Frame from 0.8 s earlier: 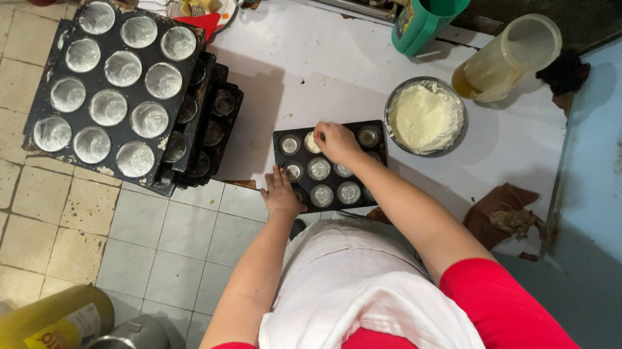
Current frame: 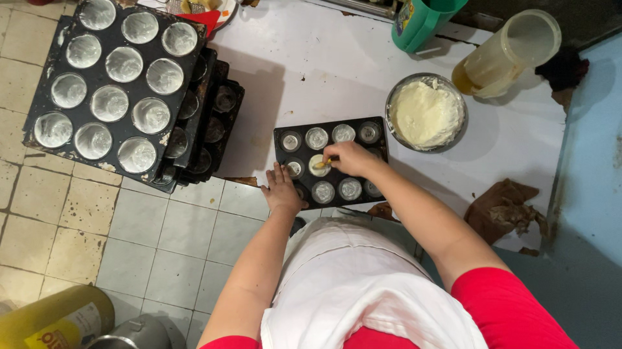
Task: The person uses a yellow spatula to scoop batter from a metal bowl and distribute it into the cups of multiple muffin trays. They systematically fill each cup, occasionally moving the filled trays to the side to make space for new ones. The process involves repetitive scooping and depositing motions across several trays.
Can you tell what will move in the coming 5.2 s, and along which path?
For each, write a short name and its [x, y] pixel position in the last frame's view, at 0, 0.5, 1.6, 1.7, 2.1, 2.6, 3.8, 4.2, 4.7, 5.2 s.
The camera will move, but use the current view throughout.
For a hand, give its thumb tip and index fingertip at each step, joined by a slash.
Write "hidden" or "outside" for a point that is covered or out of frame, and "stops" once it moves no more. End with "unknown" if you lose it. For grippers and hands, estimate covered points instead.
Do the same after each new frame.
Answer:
yellow-handled spatula brush: [325, 163] [325, 163] [355, 157] [351, 164] [350, 162] [350, 161] [422, 125] [436, 132] [365, 189] [357, 190]
right hand: [332, 165]/[327, 160] [326, 171]/[325, 162] [357, 165]/[361, 162] [355, 173]/[358, 169] [358, 165]/[358, 158] [355, 167]/[352, 162] [418, 121]/[426, 120] [446, 129]/[445, 131] [369, 199]/[371, 193] [364, 199]/[362, 191]

